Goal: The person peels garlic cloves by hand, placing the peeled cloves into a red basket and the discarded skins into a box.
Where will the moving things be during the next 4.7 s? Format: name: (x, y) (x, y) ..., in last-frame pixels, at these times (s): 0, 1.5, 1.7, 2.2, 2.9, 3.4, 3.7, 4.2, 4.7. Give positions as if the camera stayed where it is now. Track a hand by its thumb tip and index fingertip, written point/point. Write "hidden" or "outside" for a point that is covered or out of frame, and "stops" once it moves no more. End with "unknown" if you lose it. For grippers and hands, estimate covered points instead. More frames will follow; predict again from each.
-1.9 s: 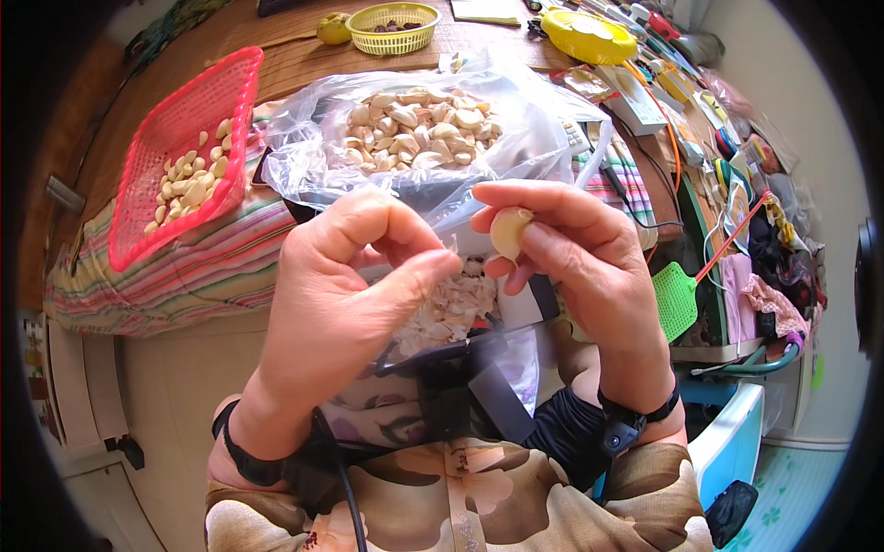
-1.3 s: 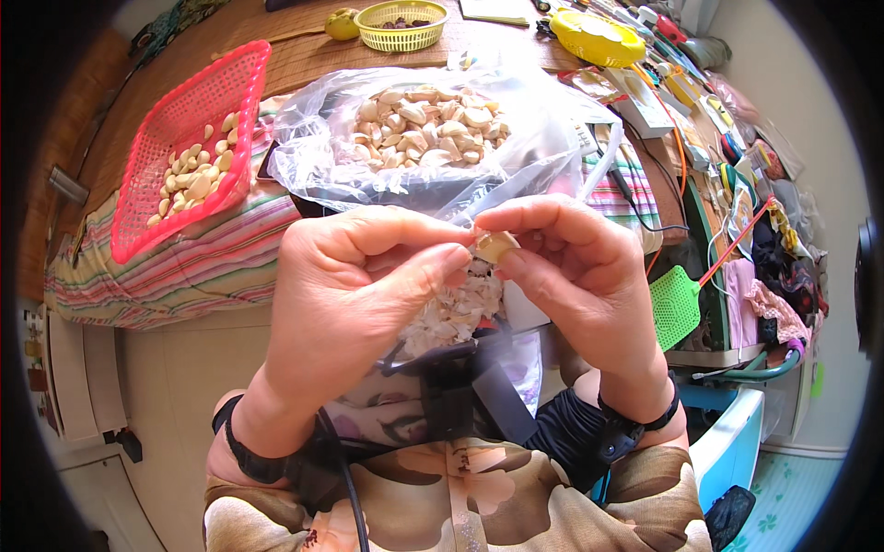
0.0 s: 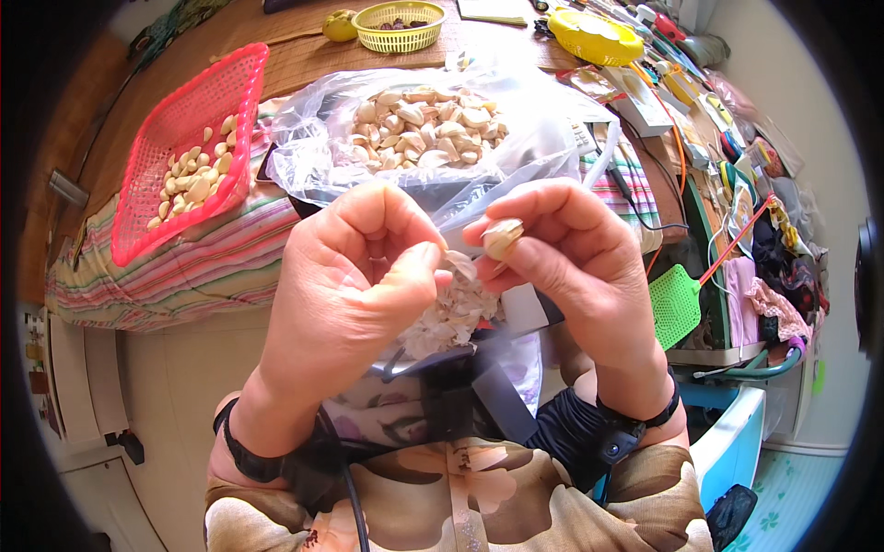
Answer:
garlic clove: (501, 237) (488, 245) (492, 239) (500, 237) (510, 218) (484, 243) (487, 246) (477, 255) (479, 255)
left hand: (434, 241)/(434, 244) (436, 252)/(444, 244) (424, 252)/(435, 243) (435, 257)/(439, 251) (421, 242)/(446, 229) (450, 253)/(457, 222) (443, 249)/(455, 230) (439, 257)/(439, 252) (439, 255)/(436, 255)
right hand: (509, 241)/(489, 206) (497, 255)/(483, 213) (497, 243)/(486, 203) (506, 240)/(496, 198) (519, 227)/(499, 172) (493, 248)/(482, 208) (491, 250)/(474, 213) (488, 258)/(478, 232) (490, 261)/(480, 235)

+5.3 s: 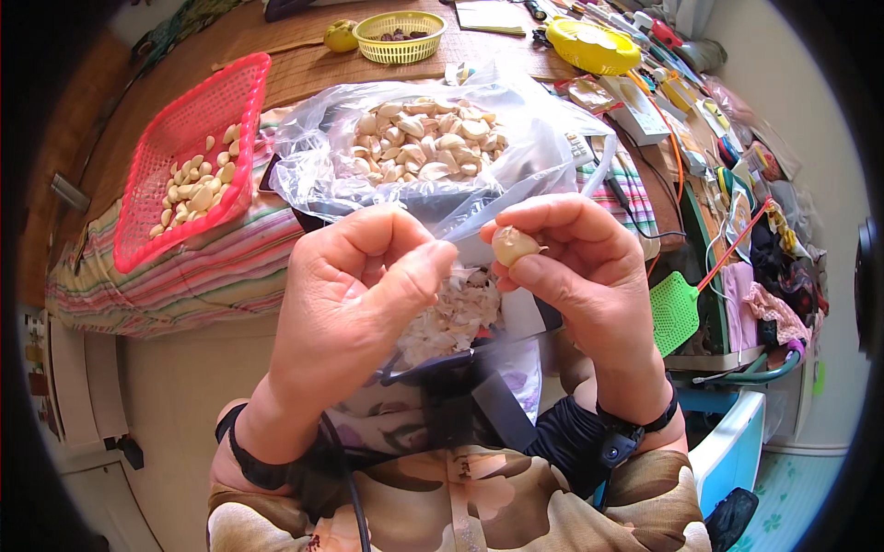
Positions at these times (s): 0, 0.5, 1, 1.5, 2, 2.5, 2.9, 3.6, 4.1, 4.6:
garlic clove: (514, 246) (492, 262) (493, 261) (482, 270) (484, 264) (515, 241) (491, 255) (523, 246) (524, 260) (526, 254)
left hand: (436, 254)/(438, 256) (450, 271)/(463, 244) (443, 273)/(461, 252) (424, 267)/(440, 258) (445, 270)/(457, 262) (425, 254)/(441, 255) (457, 271)/(457, 260) (150, 312)/(187, 300) (276, 412)/(288, 414) (272, 416)/(284, 419)
right hand: (517, 263)/(503, 209) (492, 274)/(497, 238) (496, 270)/(493, 232) (488, 282)/(480, 241) (479, 289)/(475, 220) (516, 256)/(505, 207) (496, 275)/(488, 226) (515, 268)/(520, 214) (510, 284)/(513, 226) (517, 275)/(519, 221)

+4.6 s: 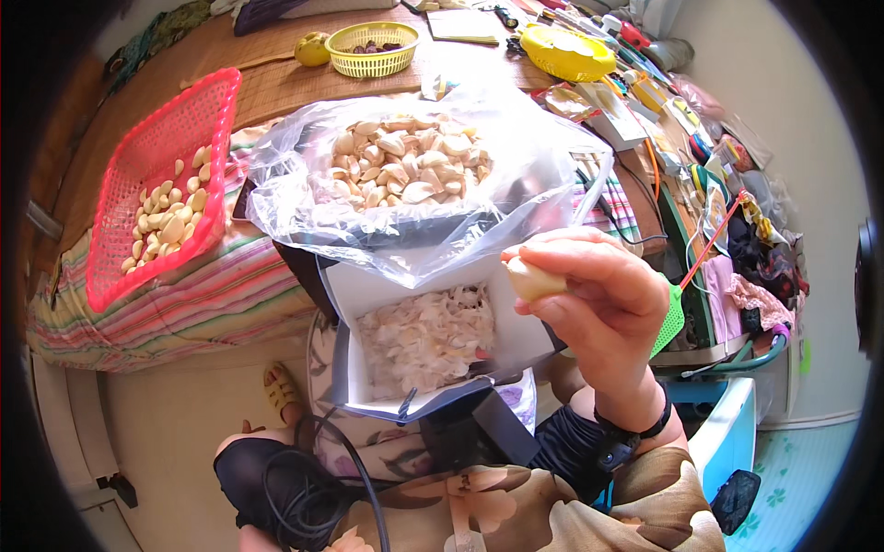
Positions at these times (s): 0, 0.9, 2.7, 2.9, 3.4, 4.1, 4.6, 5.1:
garlic clove: (533, 280) (507, 278) (479, 331) (476, 330) (478, 323) (489, 296) (519, 282) (483, 297)
left hand: (261, 446)/(273, 448) (197, 357)/(228, 271) (479, 327)/(492, 271) (472, 325)/(497, 278) (454, 327)/(489, 265) (456, 306)/(470, 235) (426, 289)/(459, 290) (462, 300)/(473, 282)
right hand: (523, 302)/(525, 247) (509, 292)/(504, 249) (480, 329)/(482, 303) (478, 328)/(481, 303) (480, 324)/(500, 309) (490, 316)/(494, 281) (534, 299)/(522, 257) (496, 309)/(495, 289)

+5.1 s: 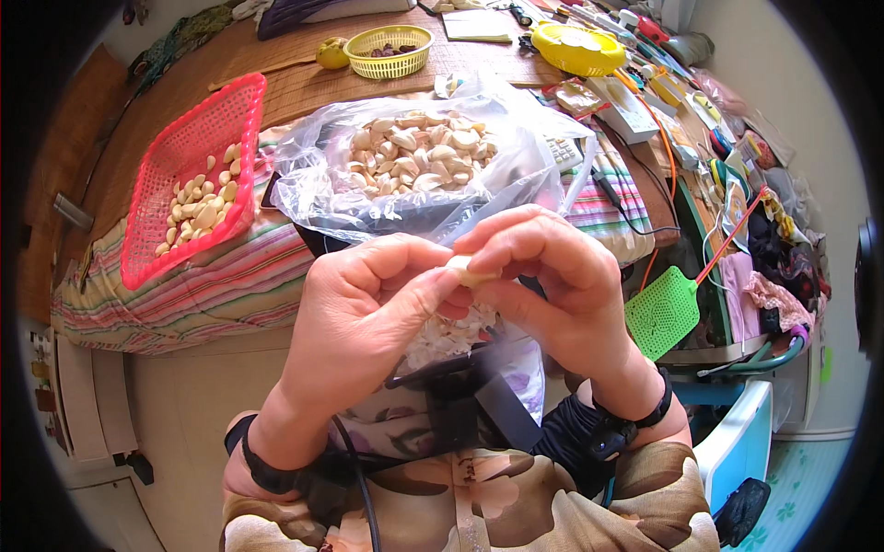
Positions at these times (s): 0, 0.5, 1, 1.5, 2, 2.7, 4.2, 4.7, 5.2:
garlic clove: (470, 270) (479, 264) (472, 271) (466, 279) (467, 283) (466, 289) (475, 275) (483, 256) (470, 264)
left hand: (451, 273)/(464, 259) (454, 277)/(469, 257) (450, 281)/(472, 273) (441, 284)/(472, 270) (438, 286)/(473, 267) (445, 286)/(473, 270) (451, 277)/(455, 264) (439, 267)/(438, 258) (448, 268)/(466, 243)
right hand: (482, 283)/(478, 262) (491, 272)/(473, 236) (490, 273)/(473, 239) (480, 286)/(465, 250) (482, 289)/(467, 253) (484, 299)/(461, 260) (488, 281)/(473, 249) (493, 264)/(488, 230) (481, 279)/(476, 243)

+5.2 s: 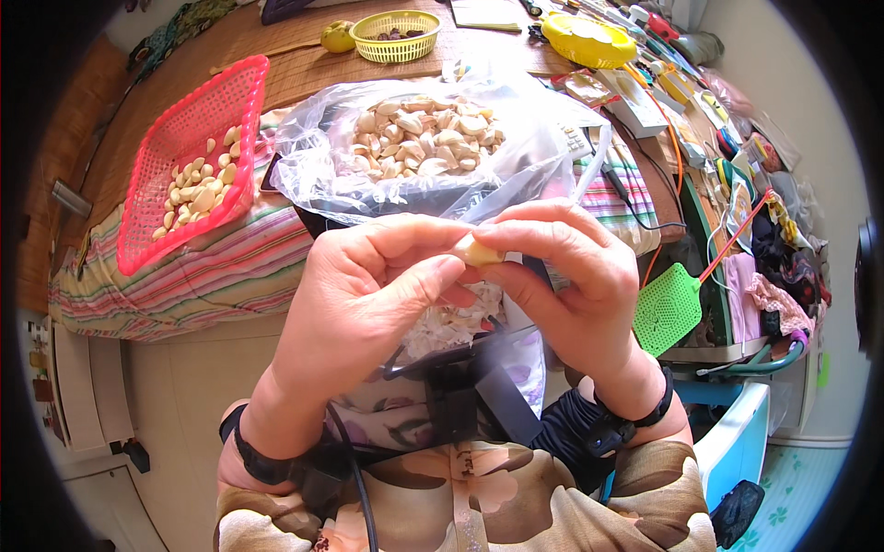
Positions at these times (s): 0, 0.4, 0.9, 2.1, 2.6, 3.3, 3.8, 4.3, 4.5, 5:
garlic clove: (479, 251) (474, 261) (472, 265) (484, 254) (481, 255) (483, 251) (476, 264) (471, 270) (460, 269) (470, 271)
left hand: (457, 255)/(475, 229) (444, 255)/(470, 235) (443, 260)/(470, 239) (446, 257)/(450, 238) (430, 264)/(430, 260) (452, 261)/(468, 269) (449, 276)/(470, 287) (432, 270)/(448, 300) (414, 275)/(440, 286) (431, 276)/(448, 306)
right hand: (490, 267)/(486, 229) (486, 269)/(486, 245) (488, 272)/(487, 247) (497, 268)/(492, 230) (494, 269)/(487, 234) (497, 261)/(488, 228) (490, 267)/(485, 243) (484, 272)/(481, 248) (477, 271)/(476, 249) (483, 276)/(474, 252)

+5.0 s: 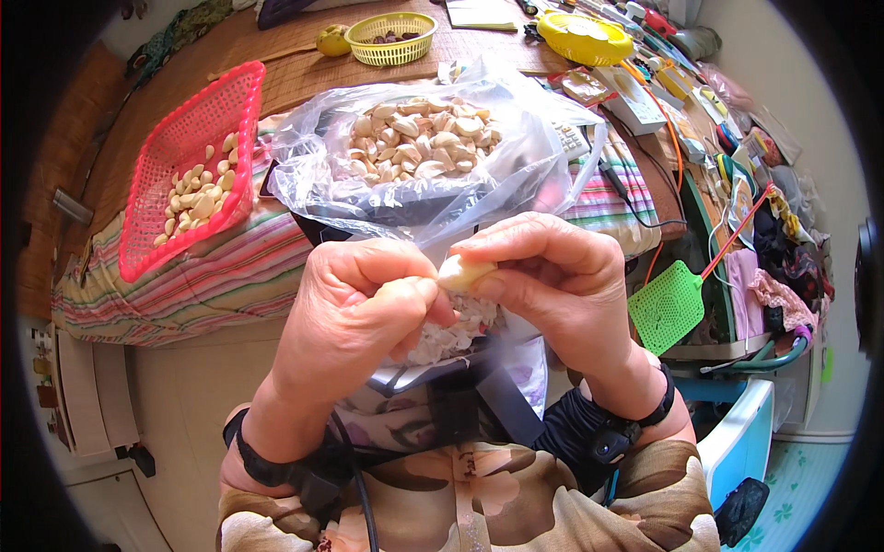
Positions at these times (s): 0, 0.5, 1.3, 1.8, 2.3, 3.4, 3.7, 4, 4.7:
garlic clove: (464, 273) (483, 248) (465, 272) (464, 272) (464, 272) (481, 261) (476, 270) (479, 261) (475, 256)
left hand: (425, 279)/(443, 308) (419, 270)/(453, 262) (451, 272)/(472, 251) (440, 273)/(469, 254) (434, 275)/(467, 248) (447, 271)/(461, 236) (445, 272)/(450, 261) (444, 260)/(443, 254) (448, 268)/(474, 238)
right hand: (477, 277)/(468, 253) (498, 261)/(487, 220) (486, 279)/(468, 246) (487, 274)/(473, 250) (489, 275)/(481, 258) (494, 265)/(496, 239) (488, 275)/(486, 247) (493, 267)/(491, 235) (493, 262)/(489, 235)

